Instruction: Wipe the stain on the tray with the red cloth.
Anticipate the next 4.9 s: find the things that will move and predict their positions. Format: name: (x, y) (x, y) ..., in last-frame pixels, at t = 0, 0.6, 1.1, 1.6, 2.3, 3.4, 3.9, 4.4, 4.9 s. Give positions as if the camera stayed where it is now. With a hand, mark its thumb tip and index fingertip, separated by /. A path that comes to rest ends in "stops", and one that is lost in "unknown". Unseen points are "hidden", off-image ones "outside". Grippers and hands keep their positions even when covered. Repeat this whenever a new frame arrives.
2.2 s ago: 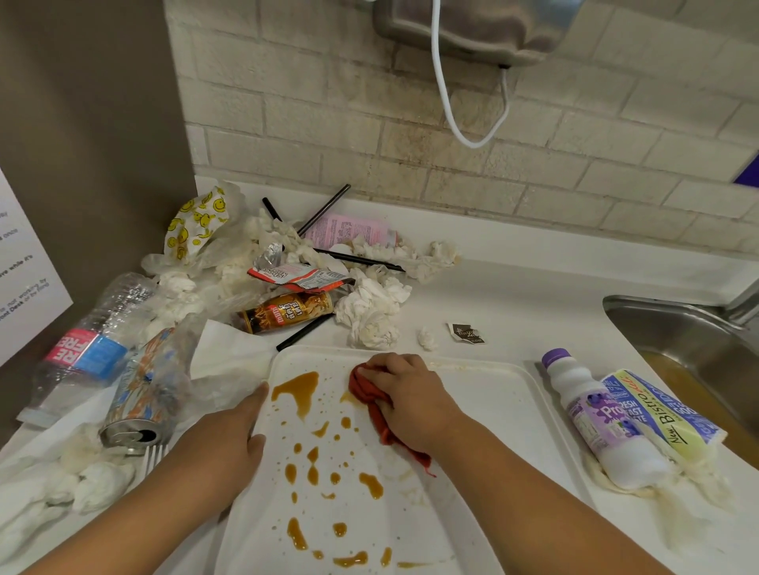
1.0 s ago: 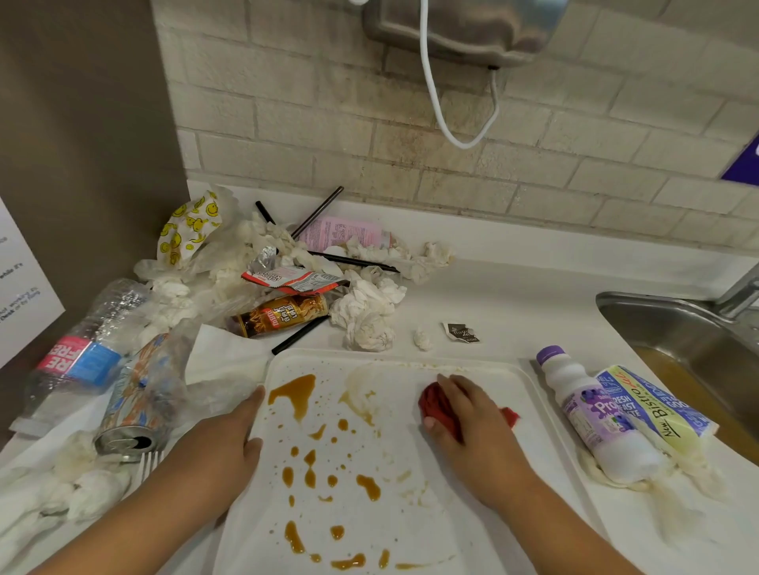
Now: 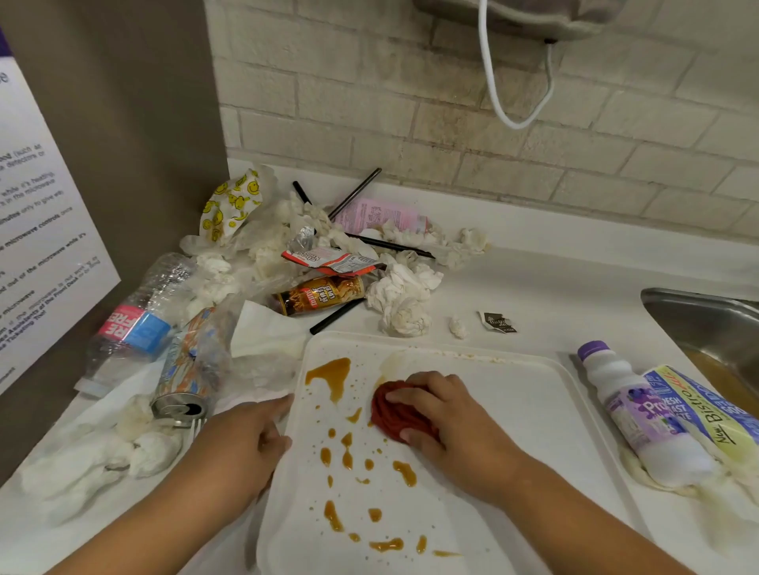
red cloth: (400, 410) (417, 396) (429, 440) (445, 510) (474, 540) (409, 451) (377, 488) (381, 449) (346, 443)
left hand: (290, 429)/(303, 381) (286, 439)/(297, 394) (283, 475)/(292, 428) (275, 464)/(289, 424) stops
right hand: (403, 431)/(388, 391) (418, 407)/(405, 378) (422, 458)/(403, 424) (448, 536)/(417, 509) (480, 569)/(447, 563) (408, 471)/(385, 441) (383, 514)/(350, 484) (382, 466)/(355, 438) (348, 464)/(320, 435)

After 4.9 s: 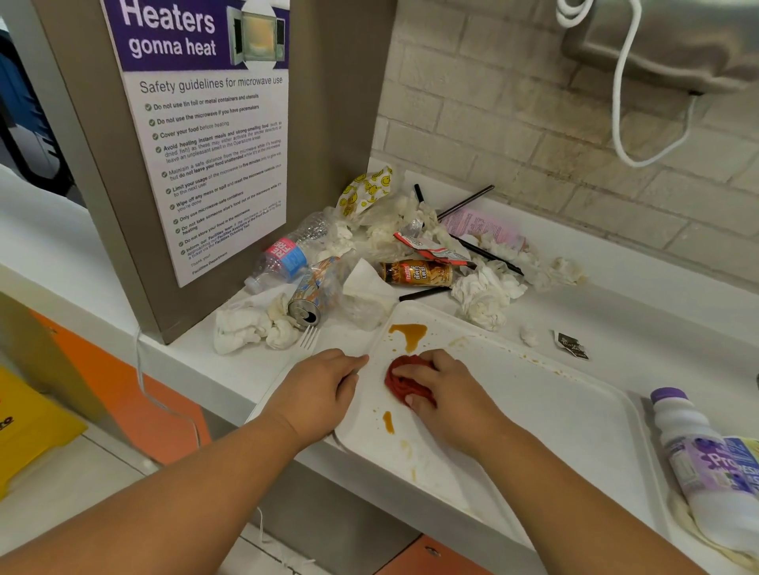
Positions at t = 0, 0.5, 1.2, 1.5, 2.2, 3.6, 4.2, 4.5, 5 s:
red cloth: (408, 379) (403, 420) (425, 451) (500, 493) (399, 419) (432, 354) (410, 332) (408, 340) (403, 362)
left hand: (356, 371)/(370, 353) (356, 372)/(370, 354) (357, 370)/(371, 352) (357, 371)/(370, 351) (356, 371)/(370, 353) (369, 348)/(386, 330) stops
right hand: (406, 394)/(390, 367) (409, 438)/(380, 418) (431, 472)/(399, 448) (507, 516)/(477, 508) (399, 432)/(373, 413) (434, 358)/(417, 335) (415, 340)/(396, 321) (414, 341)/(391, 330) (408, 368)/(383, 355)

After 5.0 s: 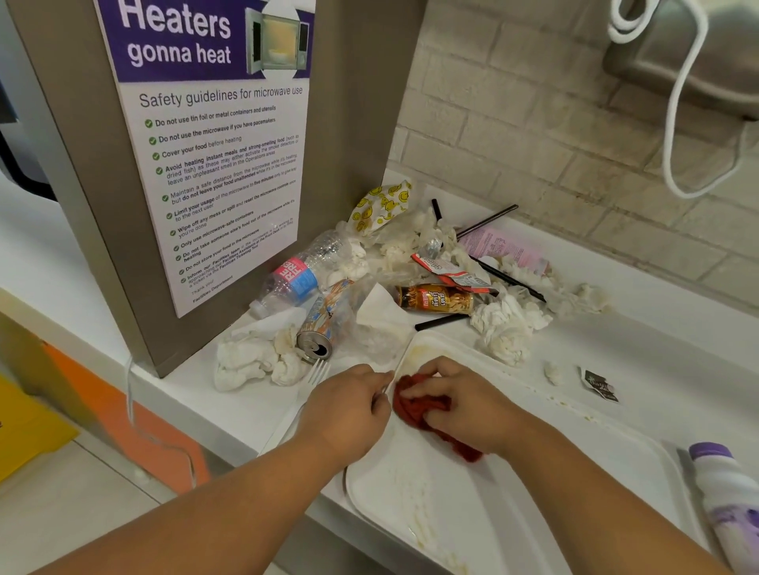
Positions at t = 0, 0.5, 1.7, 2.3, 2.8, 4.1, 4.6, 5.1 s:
red cloth: (421, 404) (501, 419) (410, 408) (431, 378) (446, 377) (578, 442) (532, 421) (509, 415)
right hand: (426, 411)/(399, 395) (521, 366)/(494, 344) (421, 396)/(399, 363) (449, 378)/(439, 344) (463, 370)/(454, 346) (586, 427)/(601, 418) (537, 411)/(537, 388) (515, 399)/(515, 376)

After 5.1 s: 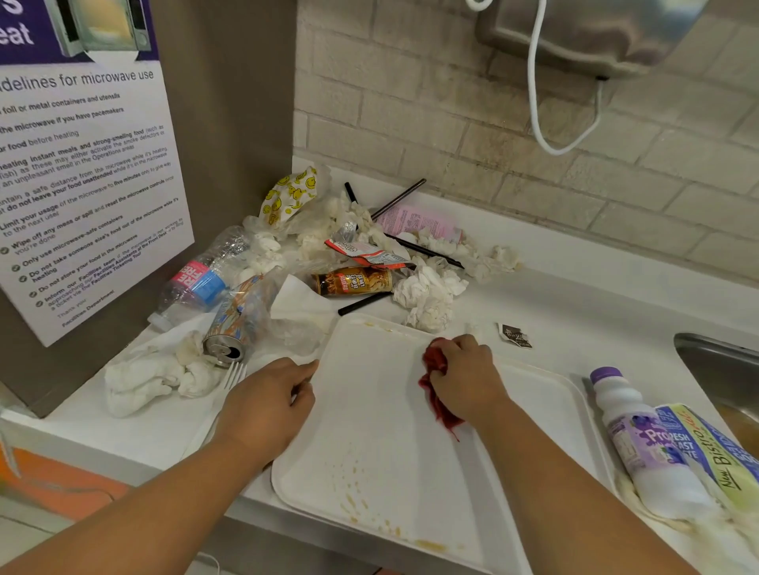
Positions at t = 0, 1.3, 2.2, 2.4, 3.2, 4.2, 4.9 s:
red cloth: (435, 379) (375, 360) (379, 385) (421, 384) (398, 346) (393, 341) (531, 381)
right hand: (438, 364)/(437, 342) (370, 342)/(373, 322) (377, 372)/(348, 355) (407, 350)/(387, 344) (398, 349)/(394, 328) (406, 353)/(390, 323) (550, 394)/(532, 373)

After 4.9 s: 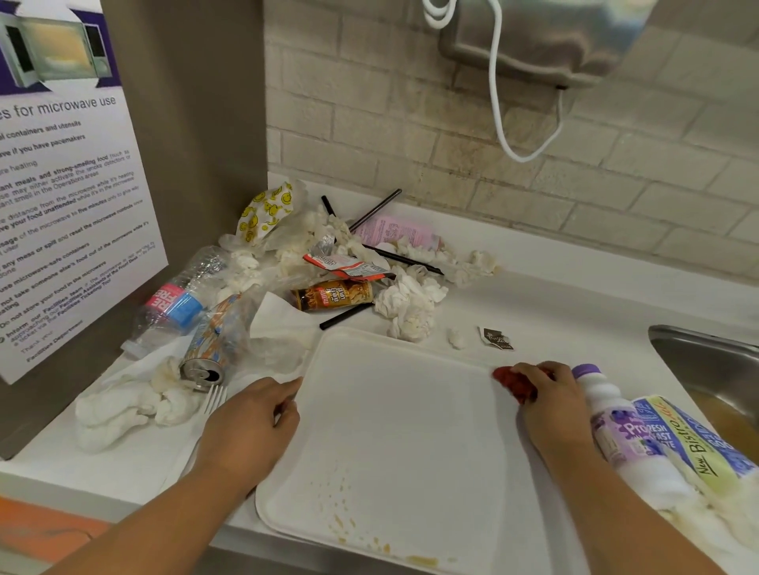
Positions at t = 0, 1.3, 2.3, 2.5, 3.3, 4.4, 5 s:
red cloth: (514, 383) (349, 339) (327, 366) (320, 413) (392, 527) (584, 544) (503, 562)
right hand: (532, 395)/(514, 375) (356, 356)/(359, 327) (330, 370)/(312, 346) (331, 421)/(299, 402) (406, 524)/(354, 529) (605, 553)/(560, 538) outside

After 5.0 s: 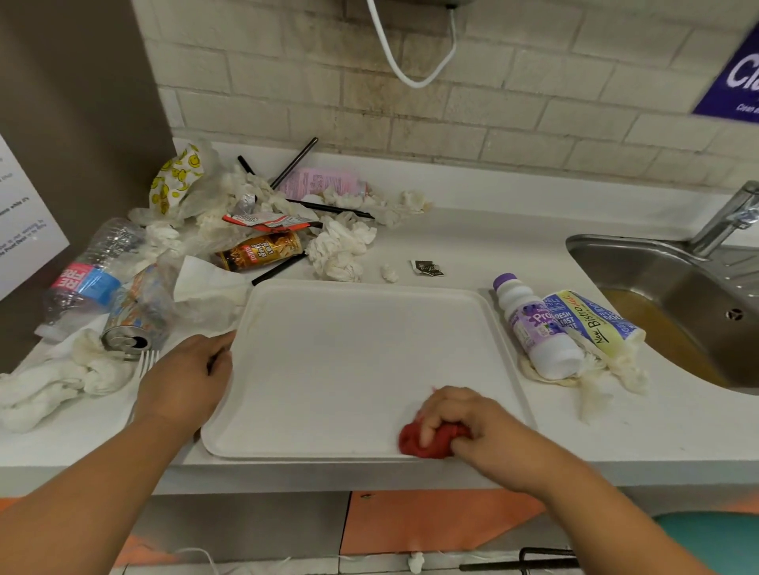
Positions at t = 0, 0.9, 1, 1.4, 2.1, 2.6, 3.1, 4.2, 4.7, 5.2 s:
red cloth: (429, 439) (447, 415) (406, 441) (281, 437) (349, 309) (278, 348) (300, 335) (297, 305) (323, 298) (265, 343)
right hand: (464, 452)/(423, 449) (461, 437)/(432, 417) (425, 457)/(388, 447) (305, 444)/(268, 441) (356, 313)/(343, 294) (263, 320)/(244, 311) (303, 311)/(275, 296) (302, 321)/(291, 296) (320, 305)/(319, 289) (291, 347)/(259, 342)

